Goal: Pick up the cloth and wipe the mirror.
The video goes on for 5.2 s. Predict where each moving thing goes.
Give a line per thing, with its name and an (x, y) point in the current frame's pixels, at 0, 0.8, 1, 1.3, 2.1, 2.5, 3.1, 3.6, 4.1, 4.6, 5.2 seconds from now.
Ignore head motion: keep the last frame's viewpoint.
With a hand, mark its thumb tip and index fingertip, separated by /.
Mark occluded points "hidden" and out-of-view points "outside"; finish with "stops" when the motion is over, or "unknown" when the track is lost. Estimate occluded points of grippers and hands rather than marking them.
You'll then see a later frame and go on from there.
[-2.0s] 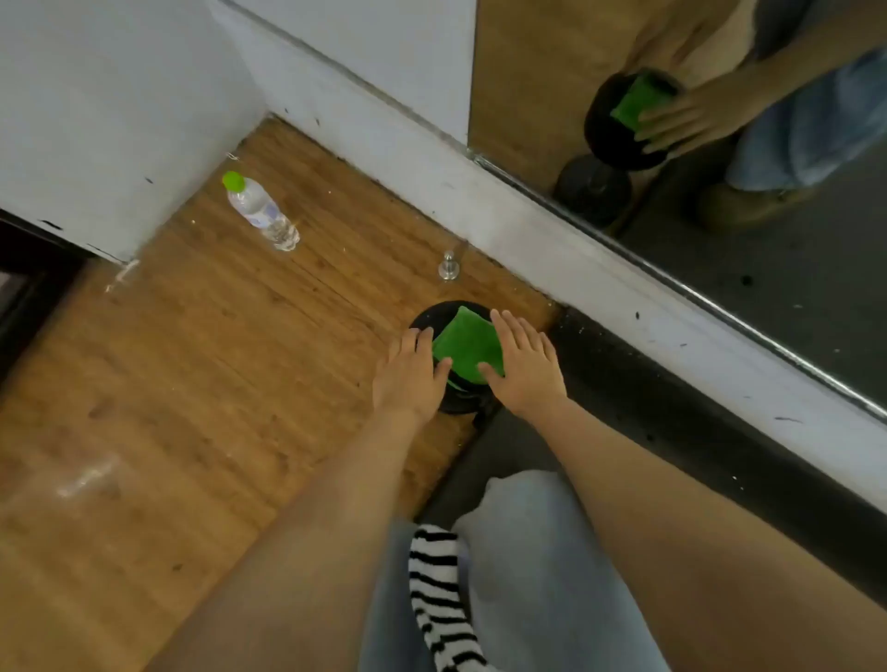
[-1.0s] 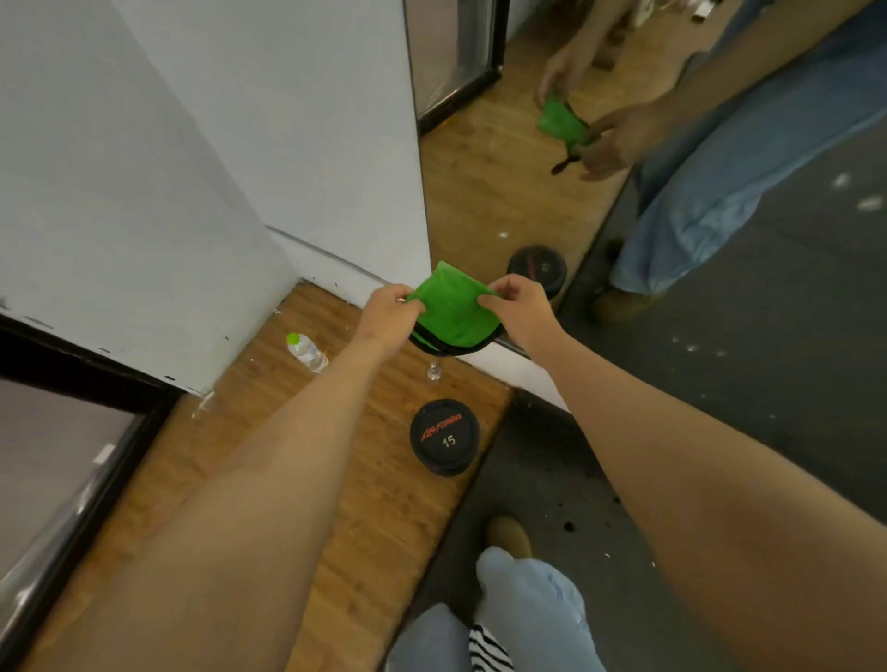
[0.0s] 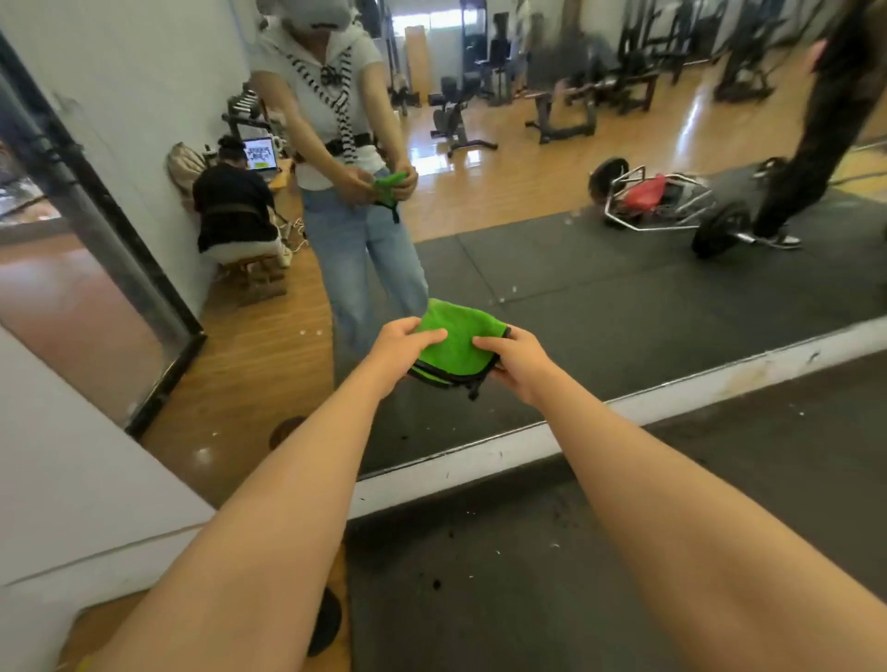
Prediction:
green cloth with black trim: (456, 342) outside outside outside outside outside outside outside outside outside outside
left hand: (443, 335)/(445, 331) outside outside outside outside outside outside outside outside outside outside
right hand: (471, 344)/(470, 329) outside outside outside outside outside outside outside outside outside outside

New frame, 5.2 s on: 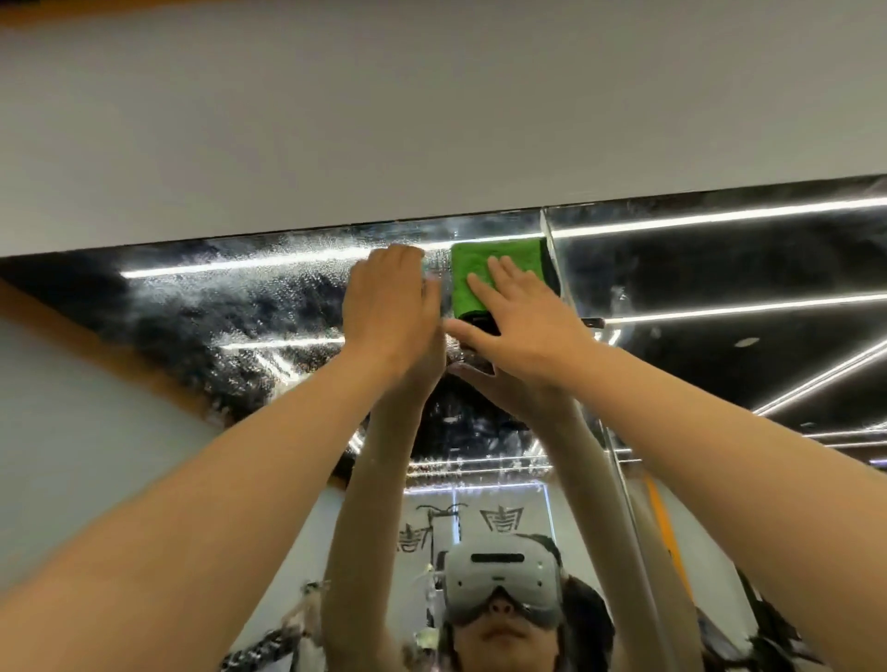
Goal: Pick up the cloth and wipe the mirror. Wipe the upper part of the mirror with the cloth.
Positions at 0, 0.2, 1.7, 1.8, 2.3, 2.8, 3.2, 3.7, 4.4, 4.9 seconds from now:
green cloth with black trim: (499, 280) (501, 278) (445, 240) (423, 250) (460, 240) (515, 232) (465, 239) (421, 264) (479, 276) (460, 293)
left hand: (431, 267)/(418, 252) (423, 295)/(406, 273) (402, 309)/(373, 268) (401, 310)/(371, 268) (399, 309)/(368, 268) (398, 307)/(366, 268) (396, 307)/(360, 274) (391, 310)/(355, 277) (386, 310)/(358, 283) (384, 302)/(359, 285)
right hand: (449, 319)/(471, 264) (450, 301)/(463, 253) (418, 238)/(417, 204) (397, 255)/(391, 220) (433, 236)/(446, 195) (492, 225)/(501, 189) (442, 239)/(437, 202) (392, 270)/(388, 230) (451, 280)/(445, 241) (429, 294)/(423, 255)

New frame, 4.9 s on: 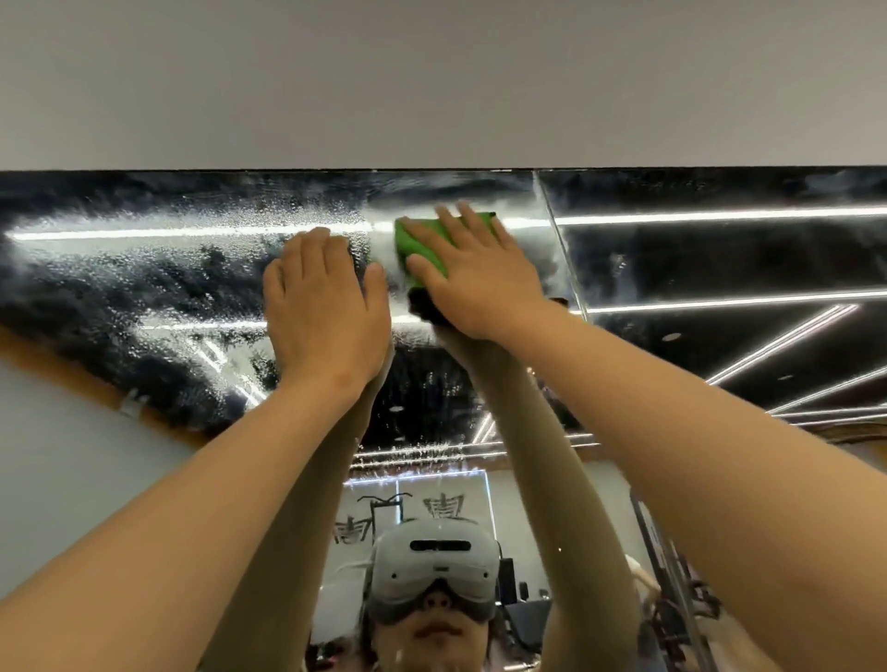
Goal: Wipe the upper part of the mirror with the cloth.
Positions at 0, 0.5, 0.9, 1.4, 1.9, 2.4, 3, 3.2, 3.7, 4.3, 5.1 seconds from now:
green cloth with black trim: (448, 256) (405, 270) (462, 275) (433, 265) (437, 245) (414, 257) (209, 238) (294, 256) (195, 224) (285, 217) (343, 190)
left hand: (363, 259)/(330, 240) (362, 252)/(327, 226) (375, 257)/(337, 229) (440, 278)/(430, 254) (473, 257)/(434, 197) (464, 277)/(453, 217) (253, 249)/(236, 197) (342, 266)/(328, 206) (238, 235)/(212, 188) (327, 232)/(308, 181) (384, 198)/(365, 155)
right hand: (414, 253)/(406, 211) (383, 276)/(365, 235) (427, 274)/(424, 225) (458, 276)/(436, 237) (488, 254)/(482, 228) (472, 261)/(468, 222) (424, 245)/(442, 205) (428, 242)/(448, 204) (426, 240)/(442, 204) (426, 241)/(436, 204) (417, 246)/(428, 204)

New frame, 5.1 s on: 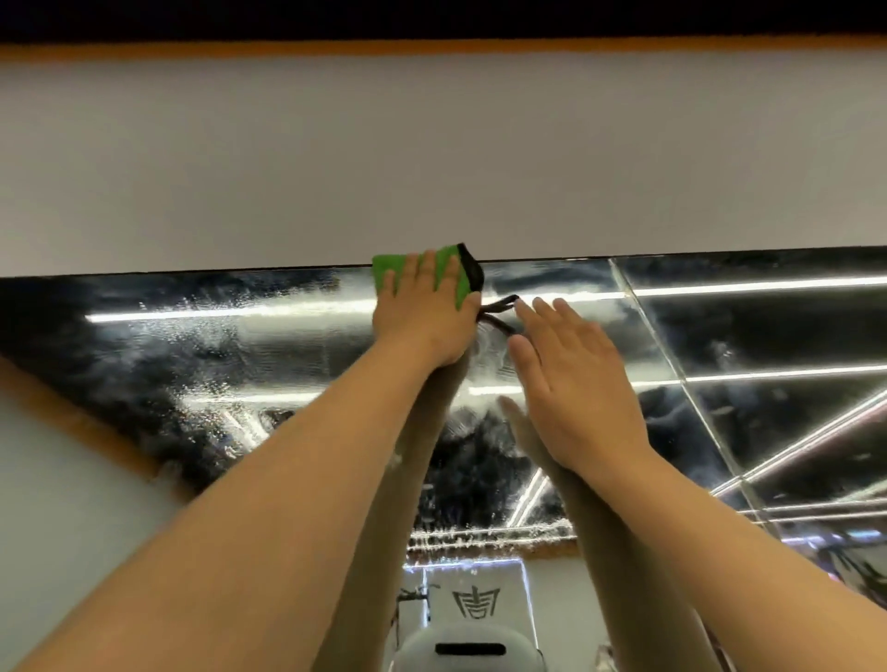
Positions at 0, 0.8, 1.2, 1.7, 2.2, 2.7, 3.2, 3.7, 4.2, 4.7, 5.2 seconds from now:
green cloth with black trim: (425, 281) (484, 302) (444, 334) (374, 341) (288, 355) (272, 356) (222, 353) (148, 361) (212, 345) (310, 335) (350, 304)
left hand: (468, 288)/(446, 248) (512, 314)/(514, 271) (484, 347)/(478, 293) (418, 361)/(405, 303) (310, 372)/(304, 318) (312, 376)/(292, 317) (262, 360)/(264, 304) (187, 369)/(187, 308) (244, 352)/(249, 296) (347, 342)/(354, 285) (389, 306)/(387, 258)
right hand: (519, 339)/(518, 295) (532, 330)/(535, 288) (531, 328)/(537, 289) (517, 354)/(526, 313) (517, 355)/(525, 313) (521, 356)/(527, 316) (376, 347)/(389, 306) (329, 365)/(350, 331) (341, 356)/(348, 336) (381, 340)/(382, 320) (387, 345)/(393, 338)

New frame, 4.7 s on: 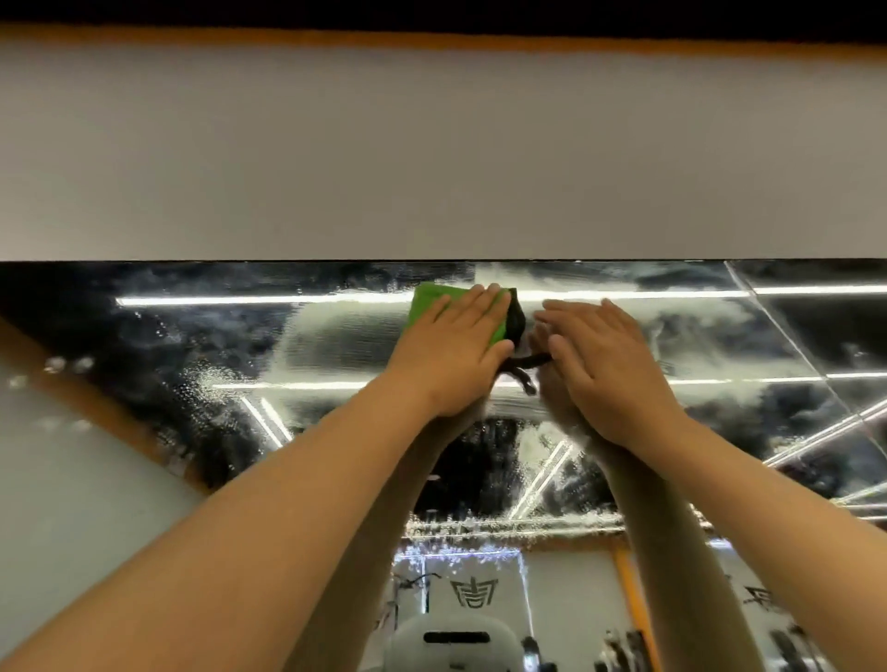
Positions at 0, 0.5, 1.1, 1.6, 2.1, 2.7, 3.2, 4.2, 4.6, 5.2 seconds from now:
green cloth with black trim: (464, 326) (491, 297) (309, 290) (513, 339) (343, 335) (498, 279) (659, 359) (176, 364) (160, 336) (289, 348)
left hand: (507, 333)/(505, 280) (536, 301)/(525, 255) (345, 296)/(326, 255) (558, 353)/(555, 297) (380, 344)/(359, 294) (540, 277)/(521, 240) (712, 374)/(693, 317) (204, 371)/(199, 318) (193, 341)/(191, 293) (325, 361)/(325, 304)
right hand: (553, 332)/(533, 313) (553, 337)/(540, 331) (536, 347)/(523, 312) (584, 323)/(575, 294) (618, 348)/(600, 314) (659, 336)/(626, 315) (783, 360)/(757, 325) (380, 384)/(391, 338) (338, 370)/(358, 331) (333, 368)/(361, 328)

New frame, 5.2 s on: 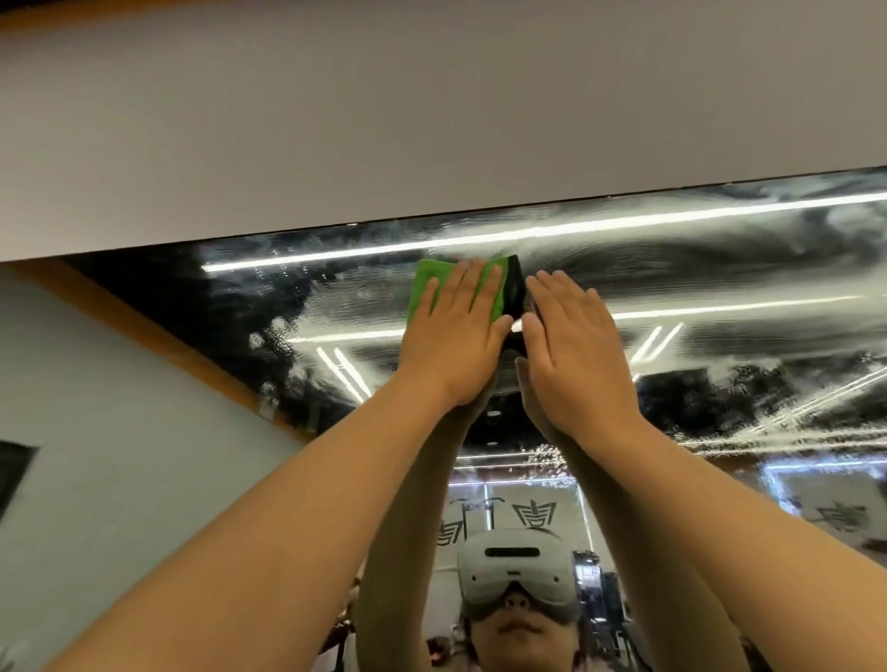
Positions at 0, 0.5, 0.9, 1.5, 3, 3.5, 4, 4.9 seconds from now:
green cloth with black trim: (466, 298) (367, 265) (467, 269) (423, 340) (489, 244) (442, 235) (484, 237) (437, 289)
left hand: (503, 307)/(491, 254) (399, 266)/(380, 229) (498, 273)/(492, 227) (441, 365)/(455, 308) (528, 243)/(509, 200) (473, 233)/(461, 197) (512, 239)/(507, 199) (462, 299)/(464, 250)
right hand: (530, 312)/(532, 274) (522, 316)/(522, 277) (534, 311)/(545, 270) (555, 306)/(554, 269) (550, 307)/(550, 266) (529, 323)/(532, 279) (533, 317)/(534, 281) (543, 316)/(541, 284)

